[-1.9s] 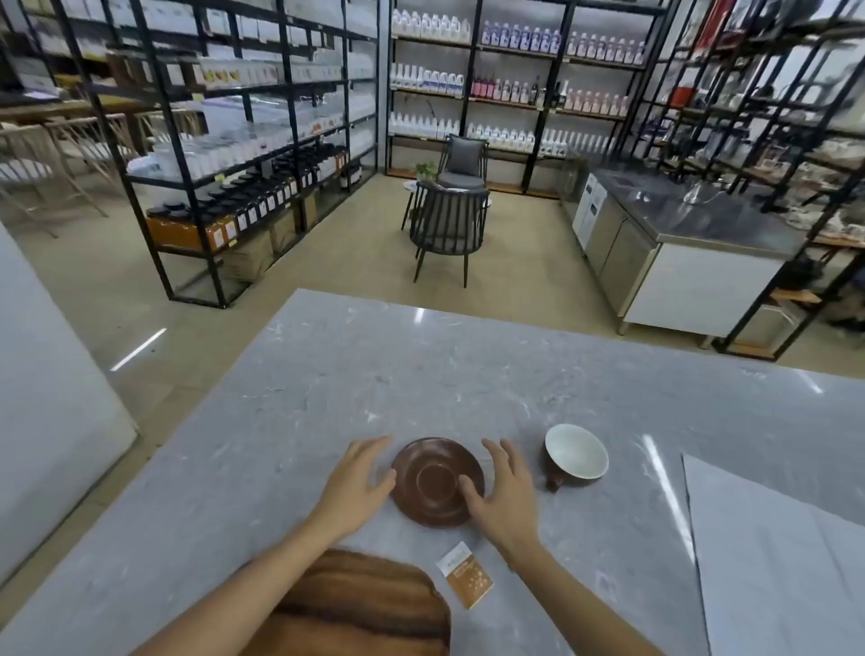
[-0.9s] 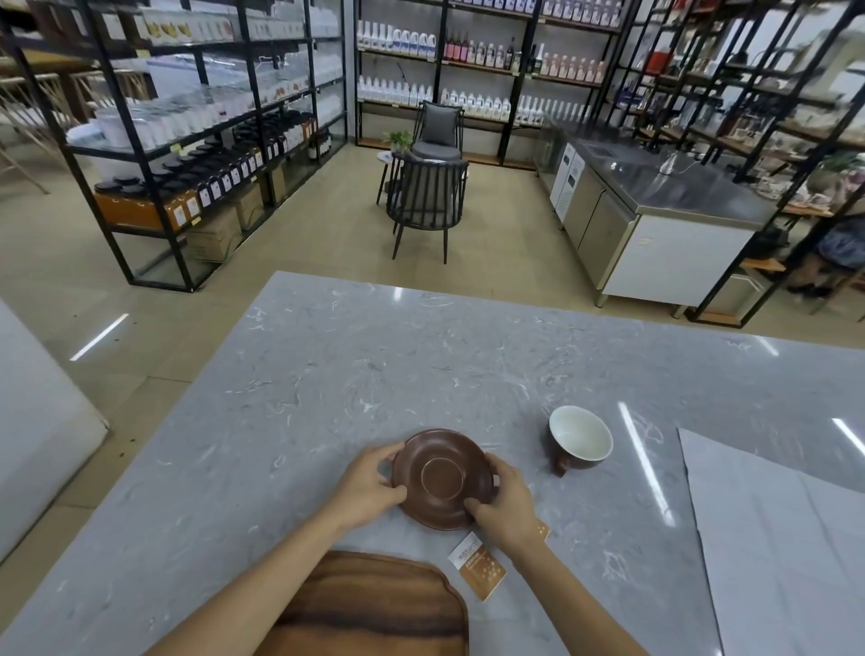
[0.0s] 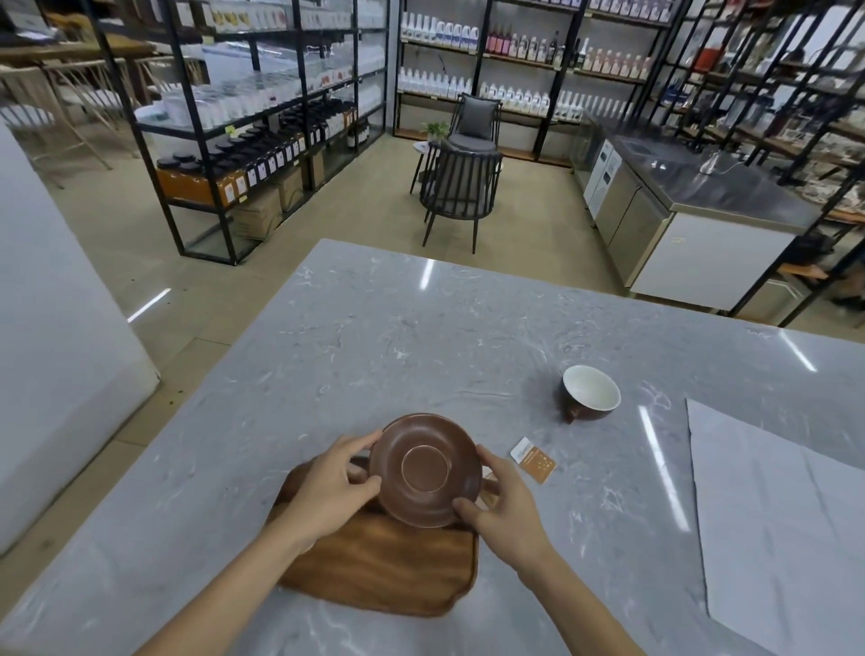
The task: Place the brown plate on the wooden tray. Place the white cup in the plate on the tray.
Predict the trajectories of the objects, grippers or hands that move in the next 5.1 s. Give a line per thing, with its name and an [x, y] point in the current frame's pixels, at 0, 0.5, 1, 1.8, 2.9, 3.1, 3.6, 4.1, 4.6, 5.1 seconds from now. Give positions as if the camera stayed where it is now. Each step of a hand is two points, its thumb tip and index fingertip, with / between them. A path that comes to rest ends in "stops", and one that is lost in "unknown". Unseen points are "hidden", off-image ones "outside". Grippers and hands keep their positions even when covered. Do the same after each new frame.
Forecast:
brown saucer plate: [424, 469] [401, 518] [398, 522] [394, 526] [396, 537] stops
cup, white inside and brown outside: [589, 392] [589, 392] [589, 392] [589, 392] [589, 392] [589, 392] [589, 392] [591, 389] [589, 389] [563, 394]
left hand: [382, 475]/[383, 424] [349, 526]/[352, 477] [351, 542]/[341, 494] [344, 551]/[335, 499] [340, 461]/[348, 446] [411, 419]/[420, 410] [536, 374]/[539, 368] [571, 378]/[578, 366] [571, 384]/[573, 368] [540, 391]/[541, 371]
right hand: [457, 503]/[474, 446] [432, 561]/[448, 497] [421, 581]/[449, 517] [417, 577]/[449, 511] [476, 522]/[482, 502] [534, 491]/[531, 478] [589, 417]/[575, 419] [570, 403]/[551, 401] [571, 411]/[560, 413] [541, 424]/[531, 429]

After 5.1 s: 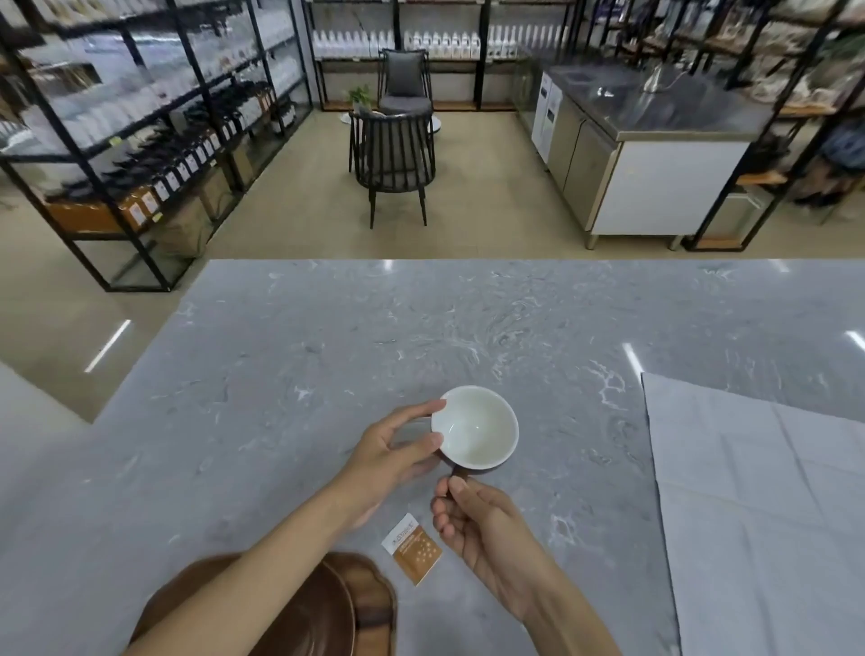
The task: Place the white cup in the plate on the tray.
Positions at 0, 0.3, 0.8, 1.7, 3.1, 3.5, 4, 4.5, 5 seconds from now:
cup, white inside and brown outside: [474, 429] [412, 476] [297, 585] [286, 632] [296, 610] [299, 606] [296, 609] [278, 599] [278, 599]
left hand: [442, 435]/[445, 404] [371, 497]/[374, 456] [231, 635]/[237, 579] outside/[216, 647] outside/[221, 604] outside/[221, 600] outside/[208, 594] outside outside
right hand: [447, 480]/[432, 493] [384, 542]/[364, 568] outside outside outside/[312, 596] outside/[320, 599] outside/[309, 625] outside outside

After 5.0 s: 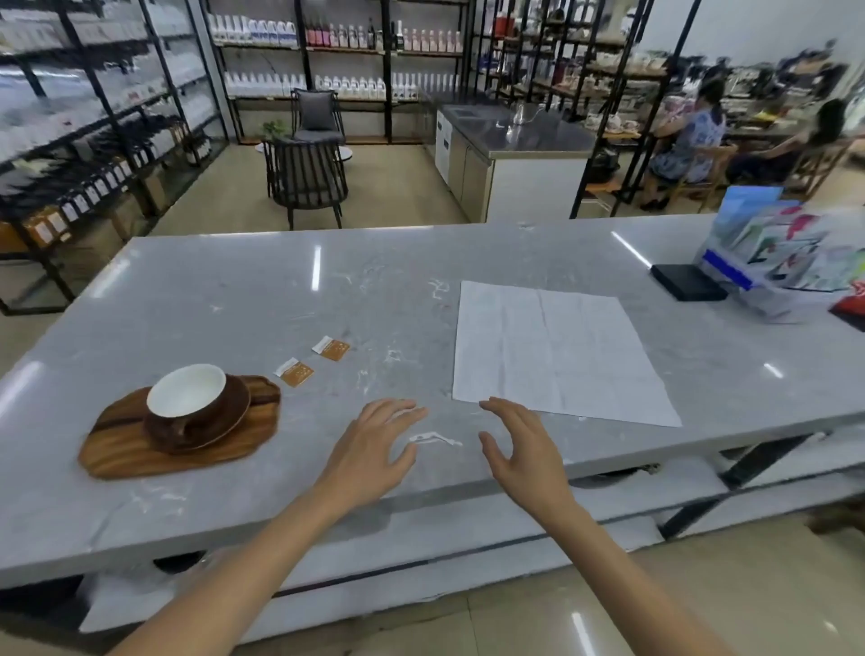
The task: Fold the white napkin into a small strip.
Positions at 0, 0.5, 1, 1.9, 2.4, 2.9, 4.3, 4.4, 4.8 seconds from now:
white napkin: [550, 346] [550, 346] [544, 346] [556, 346] [522, 362] [522, 372] [528, 321] [524, 313] [504, 276]
left hand: [414, 441]/[425, 409] [491, 406]/[501, 390] [496, 391]/[506, 386] [478, 325]/[493, 314] [458, 306]/[457, 301] [461, 312]/[461, 305] [466, 269]/[460, 263] [462, 263]/[459, 257] [451, 240]/[448, 234]
right hand: [485, 434]/[483, 405] [608, 427]/[601, 408] [638, 429]/[620, 405] [699, 317]/[692, 321] [615, 302]/[611, 300] [611, 312]/[610, 308] [646, 254]/[636, 257] [644, 249]/[633, 252] [622, 226]/[618, 228]

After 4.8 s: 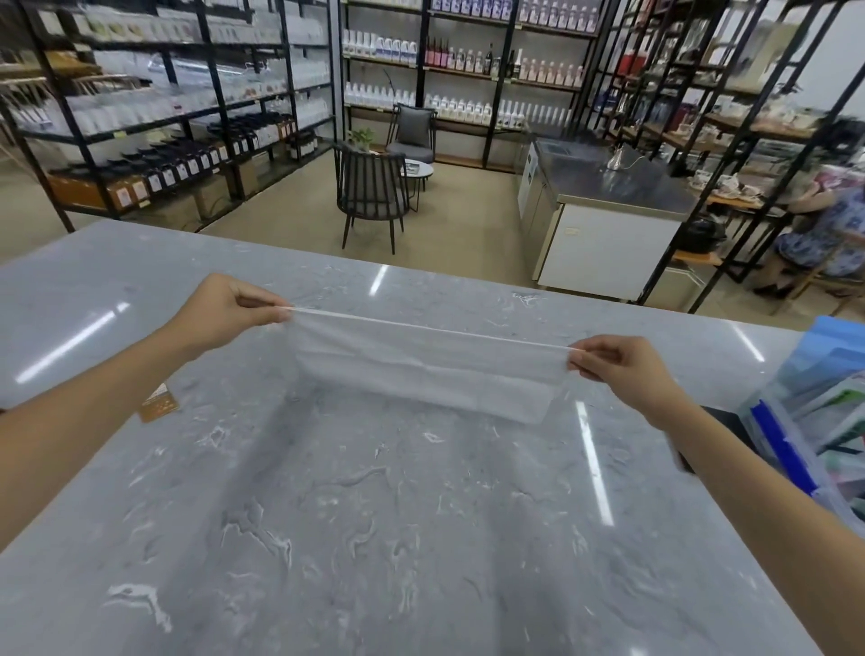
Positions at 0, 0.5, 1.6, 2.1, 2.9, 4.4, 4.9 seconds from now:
white napkin: [426, 365] [391, 516] [401, 535] [395, 531] [372, 511] [300, 556] [256, 594]
left hand: [287, 314]/[290, 304] [198, 590]/[219, 569] [299, 467]/[295, 437] [296, 454]/[297, 437] [212, 537]/[217, 530] [159, 632]/[168, 624] [148, 610]/[141, 622]
right hand: [577, 352]/[572, 352] [560, 624]/[545, 604] [510, 493]/[518, 460] [534, 518]/[557, 499] [452, 396]/[455, 399] outside outside

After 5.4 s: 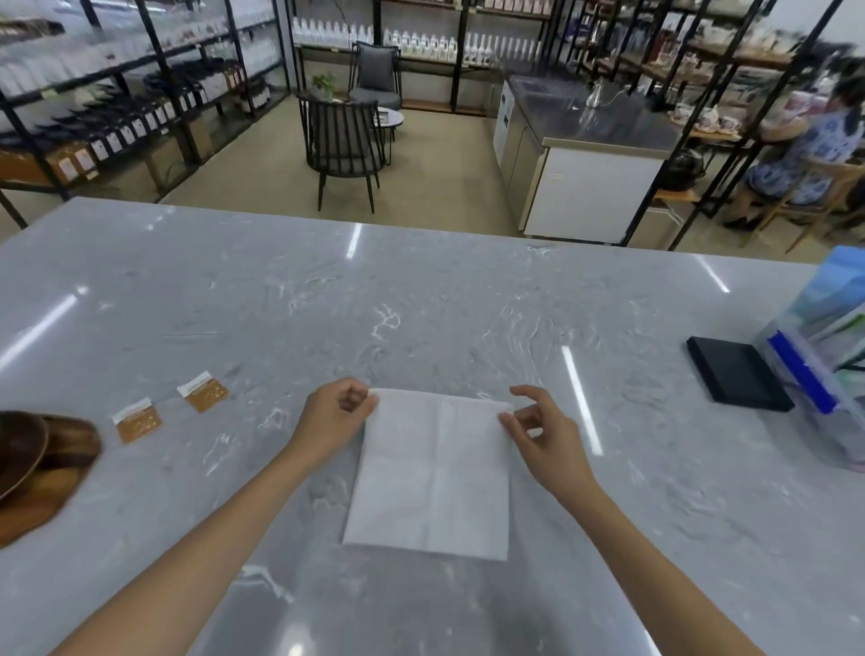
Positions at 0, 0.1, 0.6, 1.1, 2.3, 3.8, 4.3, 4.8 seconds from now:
white napkin: [434, 471] [430, 473] [427, 477] [429, 474] [432, 479] [469, 379] [434, 422] [425, 458]
left hand: [372, 401]/[367, 407] [373, 406]/[367, 411] [370, 413]/[366, 411] [424, 433]/[422, 411] [426, 468]/[437, 452] [428, 330]/[433, 328] [364, 450]/[380, 441] [356, 481]/[364, 464]
right hand: [505, 420]/[510, 396] [496, 419]/[500, 398] [488, 416]/[493, 405] [439, 433]/[443, 405] [485, 539]/[510, 535] [548, 346]/[539, 347] [515, 469]/[506, 460] [506, 477]/[501, 459]

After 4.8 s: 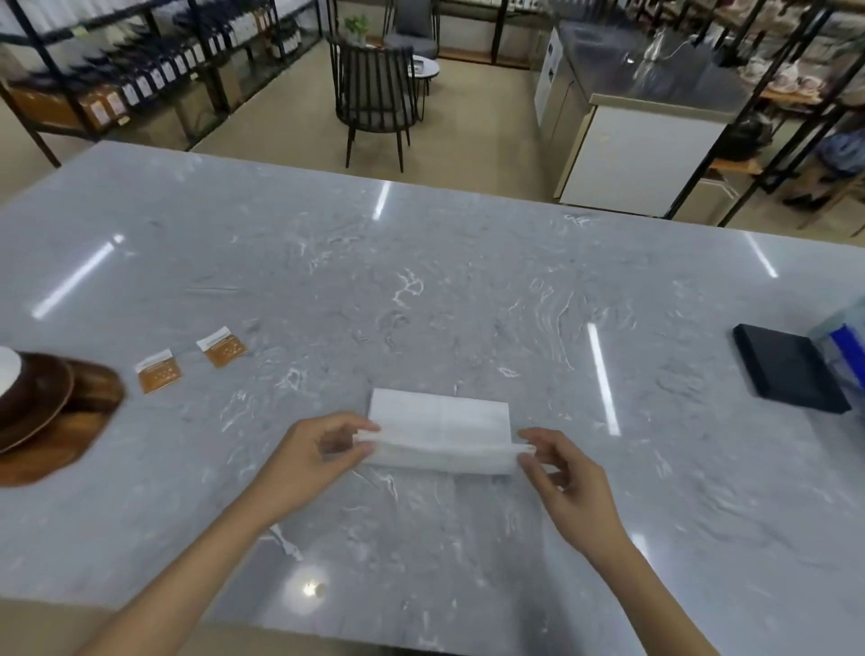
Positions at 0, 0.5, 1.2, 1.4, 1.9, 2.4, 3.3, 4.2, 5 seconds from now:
white napkin: [441, 433] [440, 431] [439, 427] [441, 426] [445, 428] [431, 436] [425, 463] [427, 443] [427, 472]
left hand: [369, 449]/[378, 433] [381, 401]/[378, 390] [380, 398]/[373, 382] [425, 403]/[424, 385] [421, 417]/[409, 375] [379, 434]/[373, 408] [413, 407]/[405, 373] [400, 394]/[410, 391] [407, 503]/[406, 496]
right hand: [524, 459]/[520, 440] [506, 411]/[511, 398] [504, 409]/[517, 397] [460, 411]/[473, 384] [474, 430]/[500, 393] [489, 478]/[513, 453] [464, 401]/[468, 405] [461, 384]/[453, 374] [458, 499]/[455, 489]

